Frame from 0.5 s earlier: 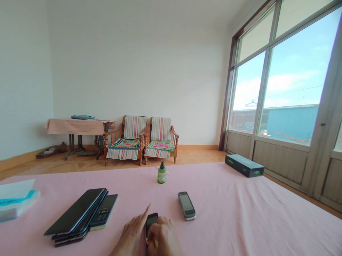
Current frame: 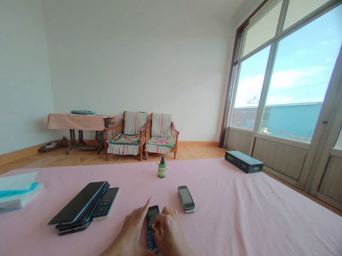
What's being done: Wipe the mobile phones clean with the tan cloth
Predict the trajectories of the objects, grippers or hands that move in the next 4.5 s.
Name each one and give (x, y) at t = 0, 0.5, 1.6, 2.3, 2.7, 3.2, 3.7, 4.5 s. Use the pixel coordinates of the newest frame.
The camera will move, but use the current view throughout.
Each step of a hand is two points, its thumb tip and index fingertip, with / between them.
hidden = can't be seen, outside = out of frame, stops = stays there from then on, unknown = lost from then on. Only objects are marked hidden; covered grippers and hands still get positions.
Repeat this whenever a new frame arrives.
small tan cloth: (155, 228) (174, 220) (154, 239) (155, 239) (151, 243) (155, 238) (160, 236) (159, 240)
left hand: (149, 254)/(148, 198) outside/(150, 198) outside/(150, 198) outside/(150, 198) outside/(148, 198) outside/(149, 198) outside/(149, 197) outside/(150, 198)
right hand: (159, 229)/(152, 231) (172, 221)/(167, 224) (161, 239)/(151, 246) (162, 238)/(153, 246) (159, 241)/(151, 249) (160, 239)/(152, 247) (166, 238)/(158, 243) (167, 240)/(158, 246)

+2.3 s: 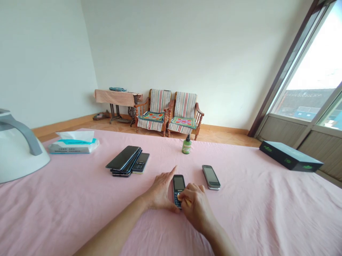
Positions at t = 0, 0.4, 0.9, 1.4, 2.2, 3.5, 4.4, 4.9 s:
small tan cloth: (180, 198) (176, 199) (180, 197) (184, 197) (183, 200) (187, 197) (189, 188) (189, 189)
right hand: (186, 199)/(179, 202) (184, 200)/(177, 204) (184, 199)/(177, 203) (190, 201)/(182, 202) (190, 202)/(183, 204) (192, 200)/(184, 201) (188, 188)/(184, 190) (187, 188)/(184, 190)

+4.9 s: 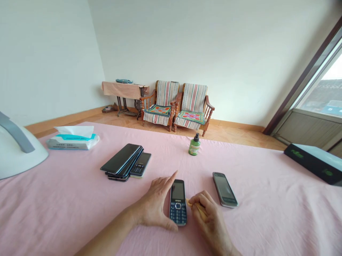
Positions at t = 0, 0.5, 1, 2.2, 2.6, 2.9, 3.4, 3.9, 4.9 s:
small tan cloth: (197, 208) (184, 209) (188, 211) (183, 211) (197, 210) (188, 212) (191, 212) (185, 214) (189, 216)
right hand: (194, 205)/(190, 208) (188, 211)/(181, 214) (187, 209)/(183, 218) (185, 210)/(181, 218) (193, 205)/(190, 210) (186, 209)/(181, 215) (189, 211)/(184, 217) (186, 213)/(181, 220) (190, 217)/(184, 222)

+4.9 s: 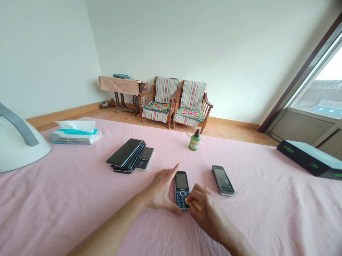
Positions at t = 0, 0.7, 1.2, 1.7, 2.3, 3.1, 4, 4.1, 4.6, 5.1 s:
small tan cloth: (191, 203) (188, 203) (180, 200) (182, 200) (183, 200) (193, 198) (181, 197) (179, 194) (181, 198) (177, 193)
right hand: (192, 203)/(187, 207) (188, 200)/(183, 205) (185, 201)/(181, 208) (184, 200)/(180, 207) (185, 200)/(181, 207) (195, 198)/(190, 201) (183, 197)/(180, 204) (183, 196)/(179, 204) (184, 198)/(180, 205) (182, 195)/(176, 201)

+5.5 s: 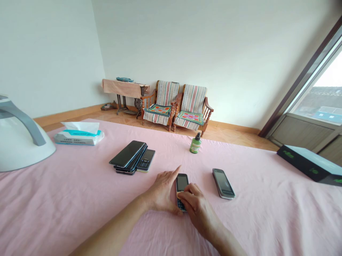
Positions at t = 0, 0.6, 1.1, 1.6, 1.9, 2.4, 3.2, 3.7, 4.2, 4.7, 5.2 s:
small tan cloth: (179, 196) (179, 195) (198, 204) (192, 200) (195, 204) (193, 196) (191, 205) (190, 208) (188, 207) (187, 206) (182, 207)
right hand: (184, 199)/(177, 204) (184, 198)/(176, 203) (199, 204)/(193, 206) (195, 200)/(189, 202) (196, 204)/(190, 206) (195, 198)/(188, 198) (195, 208)/(189, 214) (193, 209)/(187, 215) (192, 208)/(186, 213) (191, 206)/(184, 214) (189, 207)/(183, 214)

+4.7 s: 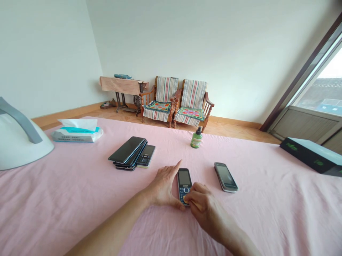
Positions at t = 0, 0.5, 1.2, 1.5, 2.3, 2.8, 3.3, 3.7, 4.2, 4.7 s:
small tan cloth: (188, 200) (184, 201) (209, 197) (210, 192) (202, 192) (197, 192) (195, 195) (196, 196) (206, 192) (198, 201)
left hand: (186, 212)/(182, 160) (185, 211)/(182, 160) (185, 211)/(182, 162) (186, 209)/(188, 174) (190, 203)/(196, 185) (193, 203)/(198, 188) (192, 204)/(198, 189) (190, 201)/(198, 187) (189, 207)/(179, 160) (191, 203)/(183, 159)
right hand: (192, 200)/(185, 208) (190, 201)/(184, 208) (209, 197)/(203, 199) (210, 192)/(204, 192) (201, 190)/(195, 193) (201, 193)/(196, 197) (200, 198)/(194, 201) (200, 198)/(193, 201) (205, 191)/(199, 193) (200, 200)/(193, 203)

